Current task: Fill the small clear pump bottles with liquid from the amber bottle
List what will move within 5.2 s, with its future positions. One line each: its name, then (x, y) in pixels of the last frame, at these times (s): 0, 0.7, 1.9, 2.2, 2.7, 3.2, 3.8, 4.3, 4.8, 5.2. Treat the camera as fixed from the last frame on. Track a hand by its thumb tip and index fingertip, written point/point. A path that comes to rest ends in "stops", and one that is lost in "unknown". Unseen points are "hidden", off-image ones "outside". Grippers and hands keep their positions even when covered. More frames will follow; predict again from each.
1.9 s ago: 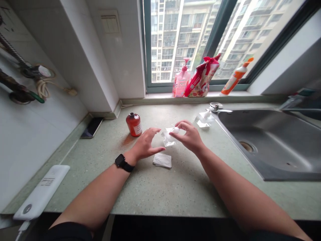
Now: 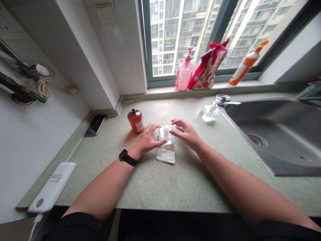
clear square bottle: (166, 136) (165, 136) (161, 134) stops
white pump head with tube: (170, 128) (169, 127) (177, 125) (180, 125) (181, 127) (182, 128) (197, 123) (194, 127) (193, 126) (191, 126)
right hand: (168, 131)/(170, 127) (167, 132)/(169, 129) (174, 127)/(174, 124) (177, 128)/(177, 123) (181, 129)/(181, 126) (180, 132)/(181, 129) (190, 126)/(192, 123) (191, 128)/(190, 127) (190, 128)/(189, 126) (190, 125)/(188, 119)

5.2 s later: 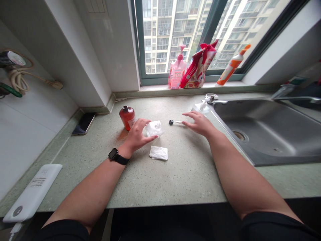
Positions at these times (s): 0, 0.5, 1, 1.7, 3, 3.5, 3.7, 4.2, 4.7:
clear square bottle: (153, 129) (158, 129) (160, 127) (168, 118) (171, 118) stops
amber bottle: (127, 117) (127, 117) (129, 119) (136, 118) (150, 126) stops
left hand: (156, 136)/(152, 124) (159, 138)/(153, 124) (143, 125)/(134, 112) (143, 124)/(131, 112) (156, 135)/(150, 116) (158, 135)/(151, 116) stops
right hand: (182, 122)/(180, 116) (161, 139)/(159, 122) (161, 136)/(162, 122) (167, 126)/(172, 113) (171, 124)/(173, 109) (174, 123)/(175, 106) (175, 123)/(175, 106) (176, 122)/(177, 105) (177, 122)/(177, 105)

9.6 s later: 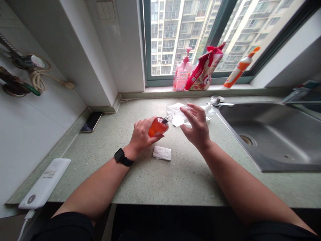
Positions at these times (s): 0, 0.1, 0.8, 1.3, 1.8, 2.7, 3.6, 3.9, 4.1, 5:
right hand: (184, 121)/(181, 108) (183, 121)/(181, 108) (185, 121)/(181, 108) (186, 122)/(180, 108) (186, 121)/(181, 107) (175, 125)/(180, 107) (175, 125)/(189, 103) stops

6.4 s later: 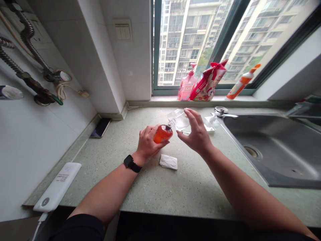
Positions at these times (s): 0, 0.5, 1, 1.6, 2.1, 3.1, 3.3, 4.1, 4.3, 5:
clear square bottle: (180, 120) (174, 116) stops
right hand: (178, 130)/(184, 109) (174, 125)/(176, 104) (174, 126)/(175, 105) (176, 127)/(177, 107) (177, 128)/(177, 107) (178, 128)/(177, 106) stops

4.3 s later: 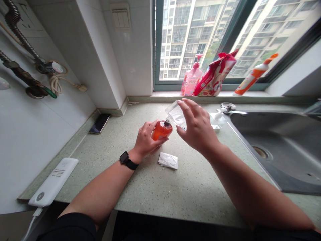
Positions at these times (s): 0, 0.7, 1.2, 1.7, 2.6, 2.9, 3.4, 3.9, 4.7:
clear square bottle: (176, 113) (175, 112) (175, 113) (175, 112) (174, 112) (174, 112) (172, 112) (171, 112) (169, 114)
right hand: (180, 125)/(176, 100) (181, 125)/(175, 101) (181, 125)/(174, 102) (182, 125)/(174, 101) (179, 124)/(173, 100) (178, 124)/(176, 99) (178, 124)/(175, 97) (177, 124)/(173, 99) (178, 125)/(169, 102)

